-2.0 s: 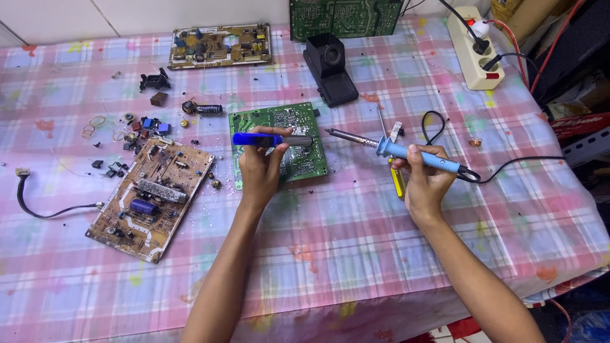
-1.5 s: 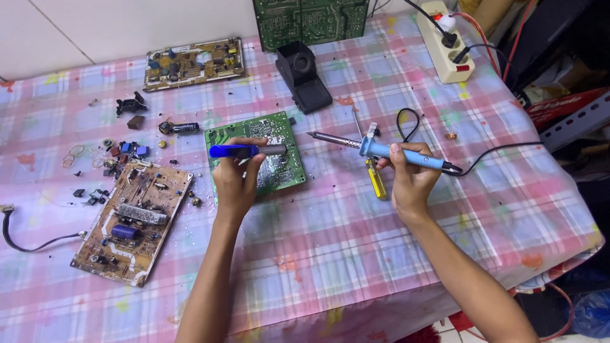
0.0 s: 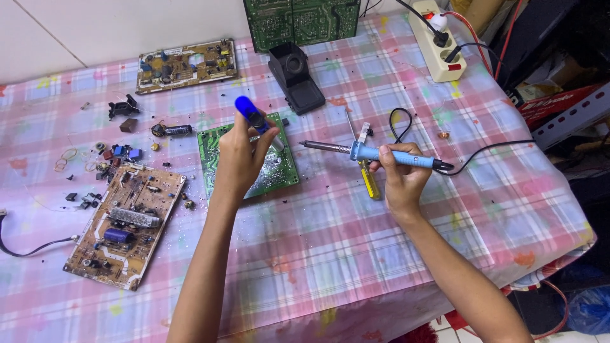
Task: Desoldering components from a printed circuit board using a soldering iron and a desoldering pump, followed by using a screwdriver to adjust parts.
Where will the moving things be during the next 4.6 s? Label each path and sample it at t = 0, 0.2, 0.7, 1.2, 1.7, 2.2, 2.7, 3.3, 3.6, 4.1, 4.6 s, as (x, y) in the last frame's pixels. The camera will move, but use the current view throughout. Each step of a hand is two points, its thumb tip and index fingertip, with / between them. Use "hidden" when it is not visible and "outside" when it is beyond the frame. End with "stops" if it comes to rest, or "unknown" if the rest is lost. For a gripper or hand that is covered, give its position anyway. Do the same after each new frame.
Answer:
light blue soldering iron: (369, 152) (368, 153) (347, 161) (333, 176) (317, 200) (318, 195) (329, 181) (341, 168) (343, 166) (356, 152) (357, 151)
blue and grey desoldering pump: (259, 122) (269, 119) (216, 160) stops
left hand: (278, 129)/(262, 117) (285, 124)/(269, 116) (234, 154)/(219, 146) stops
right hand: (383, 144)/(385, 148) (382, 145)/(385, 148) (356, 157)/(359, 155) (336, 183)/(342, 180) (317, 214)/(314, 214) (324, 211)/(321, 209) (334, 184)/(340, 187) (348, 170)/(352, 169) (352, 164)/(355, 165) (369, 143)/(371, 149) (369, 142)/(372, 147)

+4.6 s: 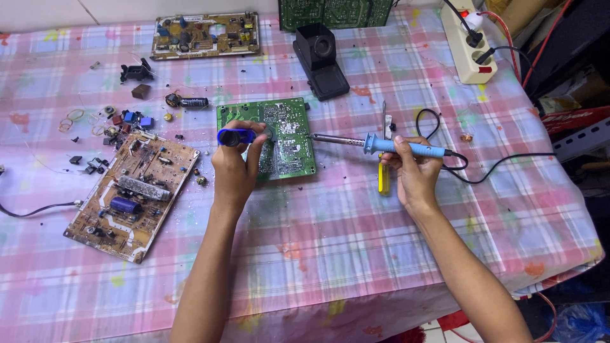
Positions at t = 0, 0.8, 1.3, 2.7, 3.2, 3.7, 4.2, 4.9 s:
blue and grey desoldering pump: (242, 137) (180, 150) (168, 152) (270, 139) (297, 88) (243, 137) (238, 135) (238, 135)
left hand: (264, 134)/(250, 125) (126, 148)/(183, 159) (149, 143)/(136, 145) (280, 144)/(264, 130) (307, 101)/(300, 79) (255, 139)/(237, 123) (249, 137)/(229, 124) (248, 137)/(228, 123)

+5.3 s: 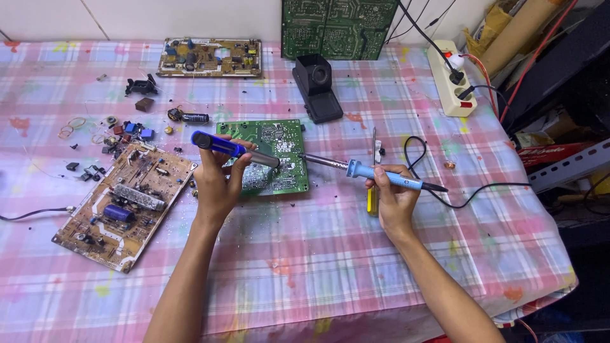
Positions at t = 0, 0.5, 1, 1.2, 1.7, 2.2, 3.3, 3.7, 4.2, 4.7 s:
light blue soldering iron: (364, 171) (337, 203) (337, 201) (336, 200) (339, 198) (339, 196) (352, 193) (349, 194) (350, 192) (349, 186)
left hand: (248, 153)/(230, 140) (247, 153)/(229, 140) (246, 153)/(228, 139) (246, 153)/(228, 140) (246, 152)/(228, 139) (245, 153)/(228, 140) (247, 153)/(229, 140) (250, 155)/(232, 142) (253, 156)/(235, 143) (254, 161)/(240, 150)
right hand: (377, 167)/(379, 169) (339, 218)/(337, 217) (338, 216)/(338, 214) (338, 212)/(337, 211) (341, 208)/(341, 209) (342, 206)/(341, 206) (357, 198)/(360, 199) (351, 201)/(356, 202) (352, 198)/(356, 199) (350, 191)/(354, 190)

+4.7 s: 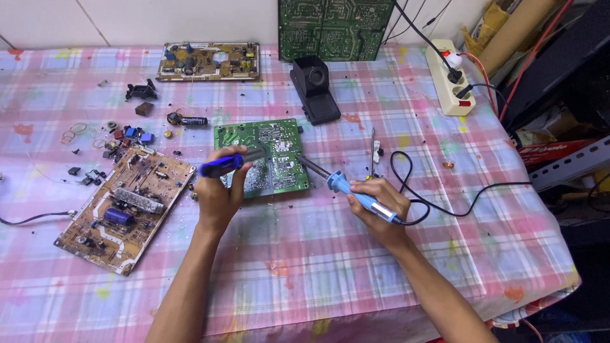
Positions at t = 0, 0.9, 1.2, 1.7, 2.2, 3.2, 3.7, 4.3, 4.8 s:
blue and grey desoldering pump: (233, 162) (242, 163) (242, 163) (185, 172) (218, 180) (215, 173) (227, 174) (245, 166) (249, 168)
left hand: (251, 163)/(237, 152) (260, 163)/(246, 155) (259, 163)/(245, 155) (208, 163)/(188, 156) (250, 175)/(215, 180) (223, 170)/(205, 182) (246, 161)/(230, 150) (264, 169)/(250, 155) (268, 168)/(248, 156)
right hand: (346, 192)/(350, 191) (344, 190)/(347, 186) (340, 195)/(344, 194) stops

